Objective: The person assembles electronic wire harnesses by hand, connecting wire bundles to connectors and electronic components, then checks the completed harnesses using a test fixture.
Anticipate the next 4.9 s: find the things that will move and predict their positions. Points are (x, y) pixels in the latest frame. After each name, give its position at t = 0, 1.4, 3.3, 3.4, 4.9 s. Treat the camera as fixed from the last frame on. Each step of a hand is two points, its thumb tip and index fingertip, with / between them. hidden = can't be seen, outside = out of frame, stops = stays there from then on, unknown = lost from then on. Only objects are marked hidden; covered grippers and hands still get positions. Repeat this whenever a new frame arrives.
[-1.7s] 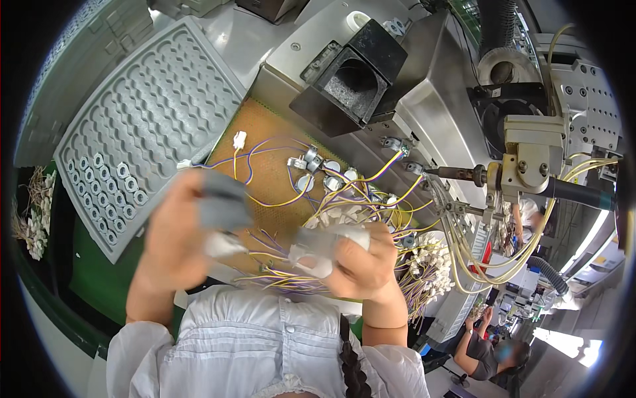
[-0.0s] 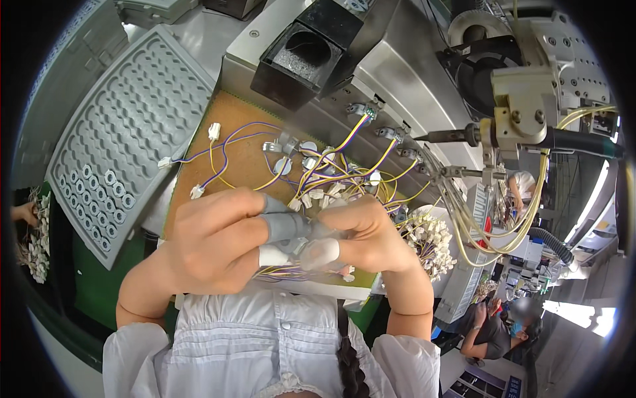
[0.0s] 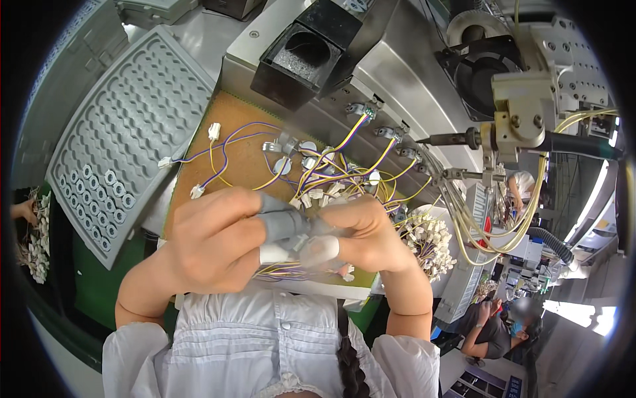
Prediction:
small round metal motor: (301, 242) (410, 155) stops
small round metal motor: hidden (288, 214) (365, 116) (361, 111) (361, 111)
yellow and purple wire harness: (333, 234) (395, 175) stops
yellow and purple wire harness: hidden hidden (306, 157) (303, 160) (324, 149)
left hand: (261, 234)/(277, 220) (238, 200)/(236, 190) (246, 222)/(252, 210) (244, 220)/(253, 207) (281, 246)/(296, 229)
right hand: (304, 248)/(306, 246) (288, 240)/(310, 206) (357, 131)/(333, 124) (349, 146)/(339, 132) (311, 259)/(320, 252)

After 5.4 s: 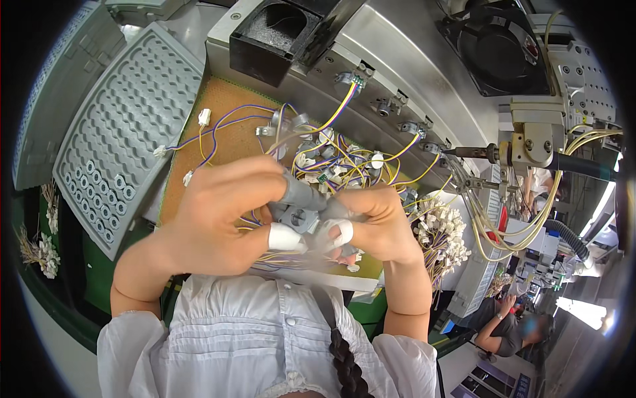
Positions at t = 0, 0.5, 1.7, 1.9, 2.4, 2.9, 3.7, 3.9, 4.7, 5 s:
small round metal motor: (299, 220) (349, 176) (388, 107) stops
small round metal motor: hidden hidden hidden hidden hidden hidden hidden hidden (167, 188) (338, 227)
yellow and purple wire harness: (253, 224) (303, 226) (364, 148) stops
yellow and purple wire harness: hidden hidden hidden hidden hidden hidden hidden hidden (335, 220) (292, 235)
left hand: (273, 225)/(286, 200) (251, 212)/(262, 197) (78, 144)/(75, 122) (61, 181)/(59, 165) (153, 152)/(147, 121) (342, 150)/(353, 125) (138, 148)/(131, 121) (139, 197)/(136, 180) (160, 204)/(149, 170) (321, 240)/(331, 204)
right hand: (320, 230)/(317, 230) (350, 183)/(337, 182) (341, 223)/(347, 212) (342, 228)/(344, 212) (366, 226)/(387, 205) (406, 128)/(421, 147) (368, 185)/(383, 183) (309, 212)/(311, 203) (326, 227)/(331, 220) (340, 250)/(351, 242)

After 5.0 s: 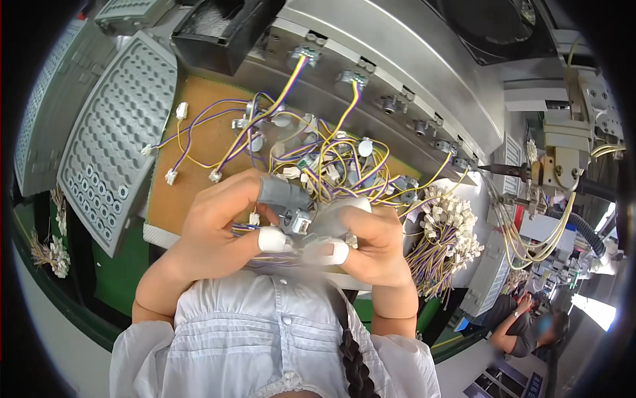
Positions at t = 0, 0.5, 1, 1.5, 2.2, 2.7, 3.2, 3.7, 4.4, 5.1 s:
small round metal motor: (296, 221) (315, 235) (384, 168) (393, 104) stops
small round metal motor: hidden hidden hidden hidden hidden hidden (294, 218) (306, 225) (311, 231) (307, 237)
yellow and purple wire harness: (248, 229) (331, 227) (293, 226) (355, 163) (366, 149) (366, 149) (366, 149) (366, 149) (366, 149) hidden
yellow and purple wire harness: hidden hidden hidden hidden hidden hidden (242, 230) (323, 220) (263, 234) (262, 235)
left hand: (286, 235)/(294, 195) (278, 224)/(298, 211) (210, 226)/(220, 205) (246, 214)/(252, 199) (66, 187)/(65, 175) (73, 164)/(62, 143) (281, 232)/(294, 197) (272, 228)/(290, 208) (285, 234)/(296, 207) (277, 237)/(289, 217)
right hand: (305, 247)/(323, 238) (323, 238)/(323, 236) (386, 171)/(363, 161) (391, 130)/(368, 126) (344, 212)/(349, 205) (320, 203)/(336, 206) (306, 249)/(321, 233) (314, 249)/(326, 240) (317, 259)/(340, 246) (315, 262)/(334, 247)

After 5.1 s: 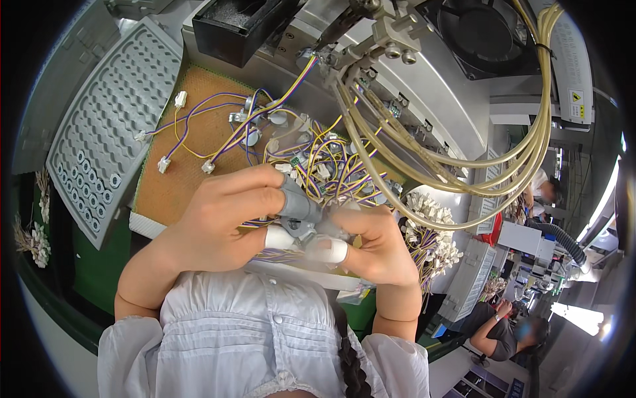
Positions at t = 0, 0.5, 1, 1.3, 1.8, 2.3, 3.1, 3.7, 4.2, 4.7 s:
small round metal motor: (301, 229) (294, 224) (296, 216) (297, 214) (308, 231) (310, 203) hidden hidden hidden hidden
small round metal motor: hidden hidden hidden hidden hidden hidden hidden (121, 142) (118, 148) (285, 217)
yellow and purple wire harness: (256, 225) (251, 223) (244, 220) (248, 219) (334, 228) (259, 234) (312, 216) hidden hidden hidden
yellow and purple wire harness: hidden hidden hidden hidden hidden hidden hidden hidden (286, 205) (239, 224)
left hand: (271, 228)/(285, 208) (286, 241)/(291, 208) (284, 233)/(288, 198) (270, 220)/(288, 198) (280, 227)/(289, 213) (264, 204)/(272, 179) (192, 205)/(199, 194) (108, 168)/(110, 136) (112, 162)/(107, 122) (260, 223)/(275, 202)
right hand: (309, 253)/(326, 240) (315, 235)/(317, 230) (307, 247)/(324, 233) (305, 242)/(321, 232) (315, 252)/(322, 244) (315, 225)/(311, 202) (421, 144)/(390, 138) (267, 214)/(272, 196) (294, 213)/(302, 201) (296, 241)/(321, 233)

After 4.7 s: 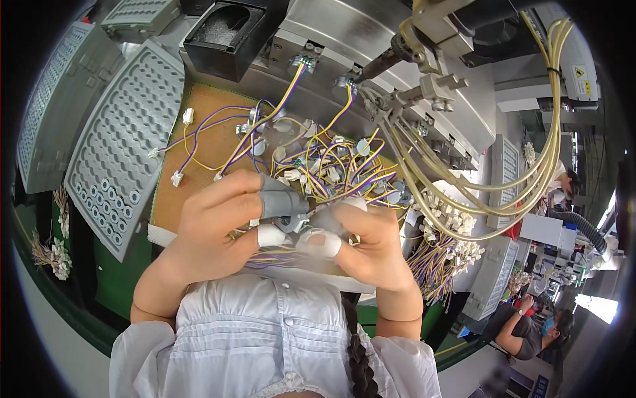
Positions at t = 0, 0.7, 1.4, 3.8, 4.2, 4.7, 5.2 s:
small round metal motor: (291, 222) (325, 231) (421, 150) hidden hidden (438, 146) (438, 146)
small round metal motor: hidden hidden hidden (317, 237) (336, 232) (386, 216) (445, 198)
yellow and purple wire harness: (243, 230) (281, 243) (340, 196) (417, 180) stops
yellow and purple wire harness: hidden hidden hidden (263, 240) (276, 228) (288, 217) (330, 229)
left hand: (268, 229)/(280, 208) (295, 227)/(308, 205) (228, 212)/(233, 203) (289, 237)/(303, 215) (293, 229)/(311, 217) (216, 231)/(218, 215) (201, 165)/(215, 155)
right hand: (303, 245)/(329, 236) (319, 242)/(314, 220) (435, 159)/(412, 154) (320, 249)/(343, 234) (336, 246)/(333, 235) (396, 237)/(373, 215) (459, 204)/(442, 186)

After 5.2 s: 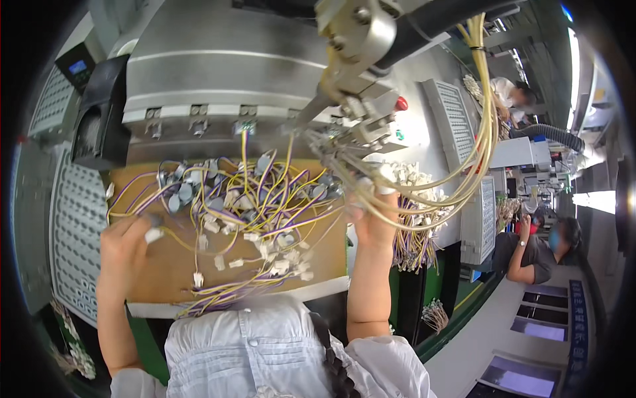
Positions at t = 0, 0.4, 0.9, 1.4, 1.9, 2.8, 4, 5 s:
small round metal motor: hidden hidden hidden hidden (130, 254) (186, 283) (202, 156) (182, 117)
yellow and purple wire harness: hidden hidden hidden hidden hidden (210, 265) (173, 214) (187, 175)
left hand: (140, 240)/(146, 227) (145, 262)/(147, 247) (151, 285)/(143, 276) (87, 302)/(76, 287) (130, 263)/(113, 235) (176, 288)/(163, 266) (187, 283)/(186, 273) (74, 303)/(68, 295)
right hand: (388, 178)/(362, 166) (374, 148)/(355, 151) (171, 284)/(144, 258) (153, 273)/(169, 259) (159, 250)/(181, 240) (187, 297)/(208, 276) (197, 157)/(184, 167) (178, 274)/(171, 260)

